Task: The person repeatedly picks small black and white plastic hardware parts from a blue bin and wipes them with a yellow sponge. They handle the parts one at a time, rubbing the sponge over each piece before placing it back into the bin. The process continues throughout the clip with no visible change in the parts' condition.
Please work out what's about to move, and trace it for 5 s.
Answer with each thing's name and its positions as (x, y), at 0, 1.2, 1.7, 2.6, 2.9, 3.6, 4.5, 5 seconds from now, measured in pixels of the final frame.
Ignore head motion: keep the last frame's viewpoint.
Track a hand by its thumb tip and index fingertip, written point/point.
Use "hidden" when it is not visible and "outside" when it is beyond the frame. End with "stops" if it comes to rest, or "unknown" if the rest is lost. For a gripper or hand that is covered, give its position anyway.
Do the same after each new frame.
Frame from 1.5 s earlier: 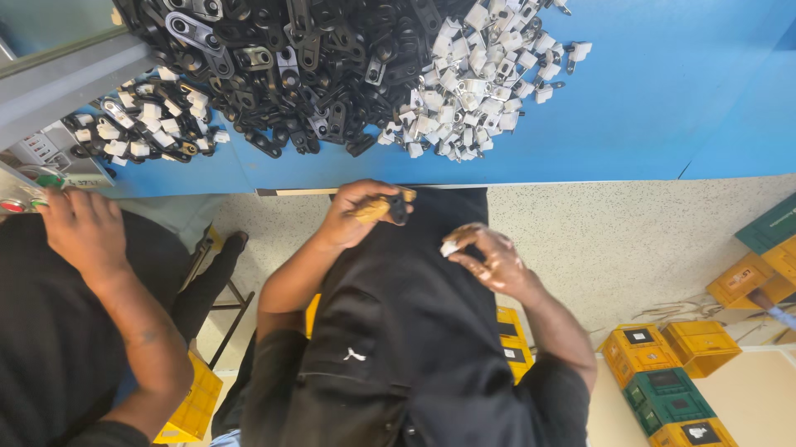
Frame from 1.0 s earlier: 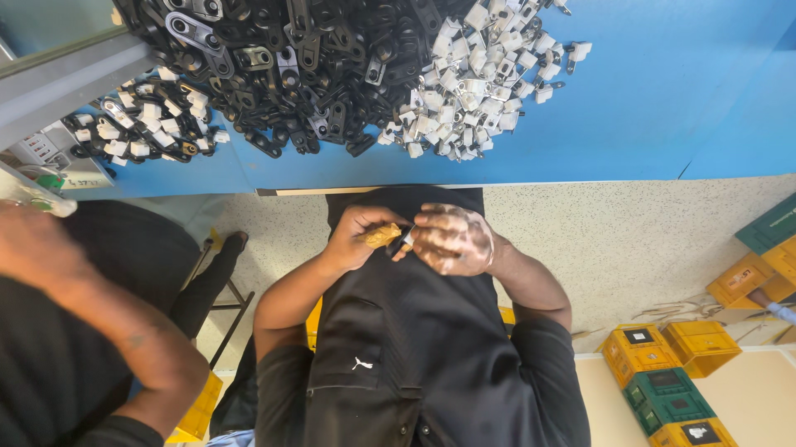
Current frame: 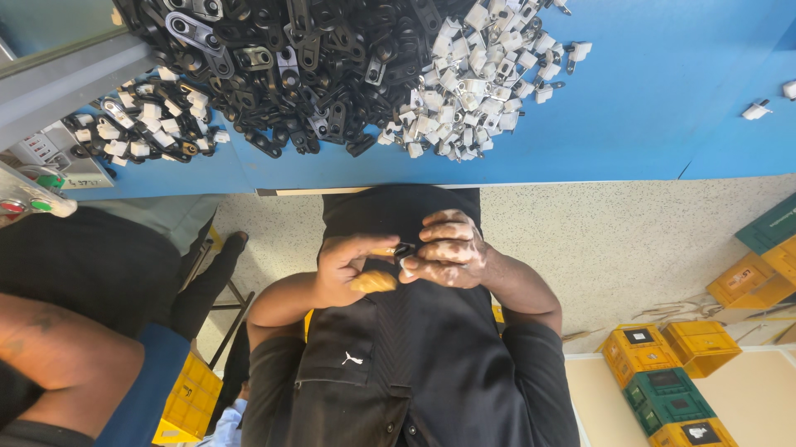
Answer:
black plastic link: (403, 251) (390, 252) (378, 237) (379, 247) (376, 250) (378, 234) (379, 220) (373, 223)
white plastic clip: hidden hidden (383, 253) (383, 262) (385, 266) (381, 251) (380, 235) (373, 239)
left hand: (394, 283)/(390, 244) (378, 263)/(364, 245) (377, 257)/(358, 230) (362, 260)/(350, 245) (366, 250)/(361, 232) (371, 251)/(346, 209) (356, 236)/(333, 218) (359, 244)/(328, 220)
right hand: (395, 271)/(405, 263) (391, 279)/(399, 261) (386, 241)/(383, 216) (377, 260)/(390, 250) (377, 259)/(388, 252) (384, 240)/(400, 241) (377, 230)/(395, 227) (377, 224)/(396, 233)

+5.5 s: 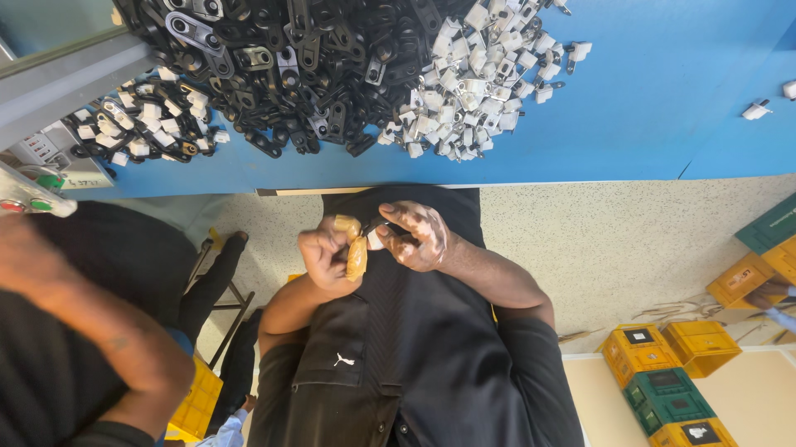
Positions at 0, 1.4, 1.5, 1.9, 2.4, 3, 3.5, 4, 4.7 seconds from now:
black plastic link: (372, 226) (352, 217) hidden hidden hidden hidden hidden hidden hidden
white plastic clip: (374, 240) (360, 236) (356, 221) hidden hidden hidden hidden hidden hidden
black plastic link: hidden hidden hidden hidden hidden (377, 148) (377, 230) (374, 248) (377, 246)
white plastic clip: hidden hidden hidden hidden (478, 120) (460, 167) (394, 227) (391, 239) (386, 257)
left hand: (364, 250)/(335, 244) (341, 224)/(352, 196) (348, 209)/(347, 186) (170, 141)/(140, 147) (415, 93)/(423, 85) (388, 151)/(372, 143) (378, 227)/(380, 211) (378, 246)/(377, 229) (377, 254)/(368, 235)
right hand: (380, 225)/(398, 236) (364, 245)/(367, 225) (362, 228)/(353, 190) (444, 96)/(458, 70) (472, 118)/(474, 105) (452, 174)/(460, 163) (396, 231)/(399, 219) (393, 252)/(384, 244) (381, 262)/(395, 242)

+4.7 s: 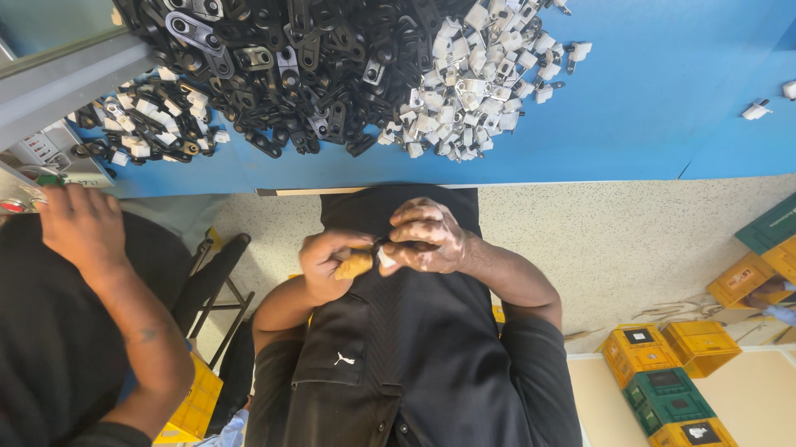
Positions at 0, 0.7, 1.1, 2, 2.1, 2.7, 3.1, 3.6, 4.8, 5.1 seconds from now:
black plastic link: (377, 247) (377, 244) (392, 248) (375, 244) (377, 234) (374, 246) (372, 254) (370, 233) (234, 160) (234, 160)
white plastic clip: (386, 258) (400, 258) (408, 258) (393, 263) (393, 250) (390, 263) (389, 267) (380, 242) (224, 158) (224, 158)
white plastic clip: hidden hidden hidden hidden hidden hidden hidden hidden (408, 132) (402, 218)
left hand: (376, 256)/(367, 236) (389, 253)/(382, 232) (389, 277)/(376, 237) (377, 264)/(356, 231) (373, 240)/(355, 228) (381, 257)/(368, 237) (370, 268)/(362, 235) (346, 253)/(331, 235) (360, 167)/(361, 162) (355, 194)/(362, 185)
right hand: (381, 263)/(395, 243) (403, 260)/(411, 254) (397, 261)/(406, 247) (387, 254)/(401, 248) (394, 255)/(404, 239) (378, 274)/(389, 249) (383, 287)/(390, 255) (375, 261)/(379, 227) (408, 138)/(419, 127) (411, 234)/(410, 211)

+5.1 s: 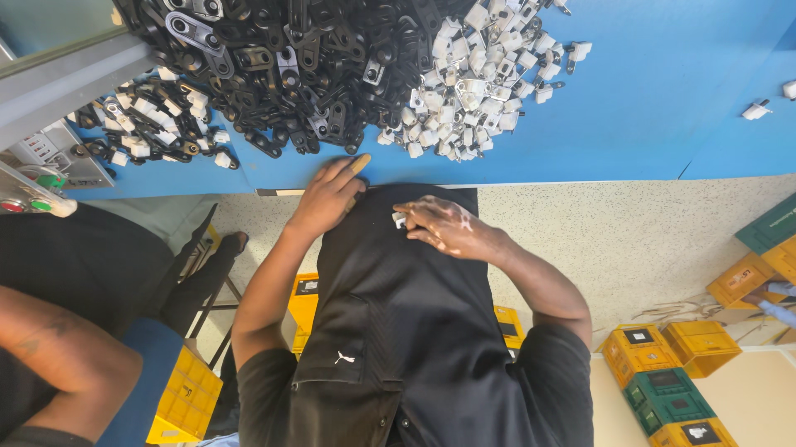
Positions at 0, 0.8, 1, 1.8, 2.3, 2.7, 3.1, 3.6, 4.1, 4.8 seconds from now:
black plastic link: (366, 168) (383, 193) (386, 211) (427, 179) (422, 181) (406, 201) (367, 211) (363, 245) (370, 239) (372, 244)
white plastic clip: (399, 220) (406, 202) (414, 199) (454, 183) (437, 181) (422, 198) (385, 214) (377, 234) (369, 257) (382, 262)
left hand: (353, 195)/(360, 186) (365, 204)/(367, 192) (384, 226)/(379, 208) (358, 188)/(354, 169) (412, 187)/(421, 173) (401, 214)/(404, 192) (357, 216)/(360, 195) (357, 247)/(366, 231) (366, 254)/(363, 244) (373, 258)/(361, 232)
right hand: (409, 235)/(408, 212) (405, 214)/(402, 199) (396, 213)/(398, 205) (446, 187)/(458, 180) (433, 183)/(436, 170) (419, 204)/(425, 189) (384, 221)/(390, 207) (383, 257)/(377, 252) (374, 252)/(375, 249) (387, 265)/(385, 250)

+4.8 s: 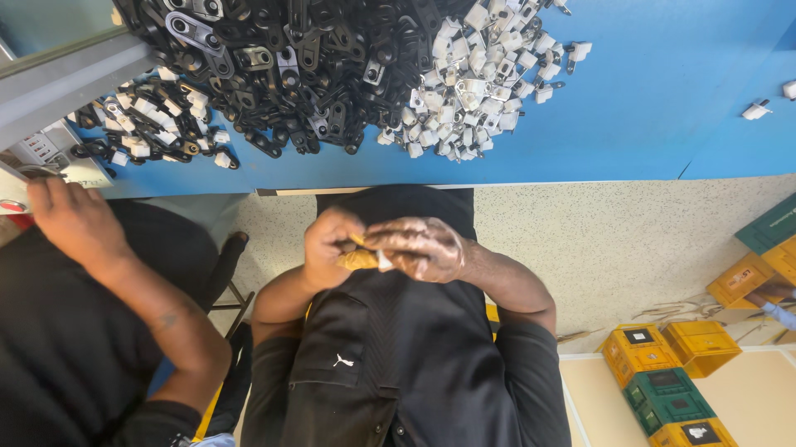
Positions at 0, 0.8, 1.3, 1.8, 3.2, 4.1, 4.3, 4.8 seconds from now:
black plastic link: (374, 242) (377, 248) (357, 264) (357, 254) (205, 166) stops
white plastic clip: (383, 261) (405, 254) (367, 272) (366, 264) (209, 156) stops
black plastic link: hidden hidden hidden hidden (377, 207) (367, 245) (362, 244) (374, 255)
white plastic clip: hidden hidden hidden hidden (396, 213) (375, 248) (370, 250) (388, 260)
left hand: (374, 257)/(362, 231) (365, 266)/(349, 258) (351, 282)/(338, 263) (345, 269)/(342, 241) (366, 205)/(372, 195) (371, 248)/(364, 241) (362, 247)/(357, 235) (368, 269)/(355, 246)
right hand: (388, 264)/(386, 249) (382, 254)/(383, 248) (379, 271)/(368, 255) (364, 253)/(374, 251) (397, 214)/(398, 201) (371, 248)/(376, 236) (371, 252)/(385, 242) (385, 258)/(393, 249)

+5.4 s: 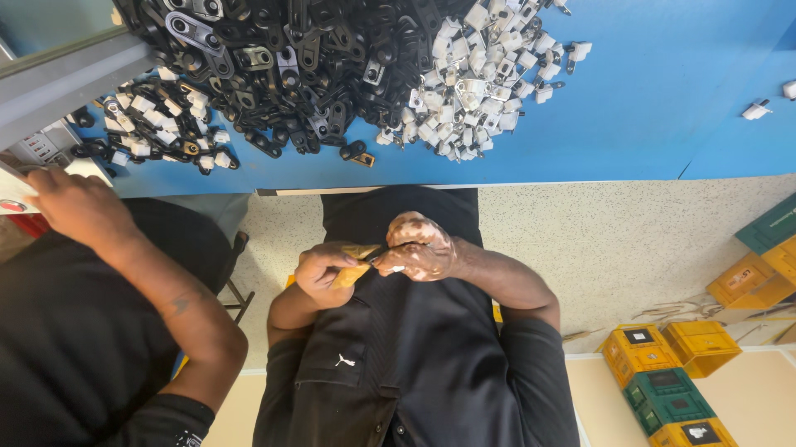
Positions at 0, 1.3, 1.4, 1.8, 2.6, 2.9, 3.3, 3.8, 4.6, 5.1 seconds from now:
black plastic link: (373, 255) (363, 264) (361, 264) (178, 150) hidden hidden hidden hidden hidden hidden
white plastic clip: (396, 267) (372, 279) (373, 276) (192, 144) hidden hidden hidden hidden hidden hidden
black plastic link: hidden hidden hidden hidden (359, 211) (363, 217) (364, 248) (356, 270) (361, 258) (367, 263)
white plastic clip: hidden hidden hidden hidden (375, 209) (376, 218) hidden hidden (364, 277) (383, 272)
left hand: (361, 267)/(350, 254) (362, 283)/(354, 246) (360, 281)/(354, 239) (181, 162)/(166, 159) (361, 215)/(355, 210) (361, 223)/(360, 206) (363, 249)/(367, 230) (366, 261)/(364, 248) (356, 270)/(349, 257) (371, 278)/(356, 268)
right hand: (383, 267)/(388, 259) (371, 269)/(385, 270) (366, 265)/(374, 264) (406, 159)/(402, 151) (374, 222)/(382, 217) (382, 218)/(381, 216) (382, 250)/(372, 244) (380, 277)/(363, 269) (369, 270)/(371, 275) (383, 271)/(391, 264)

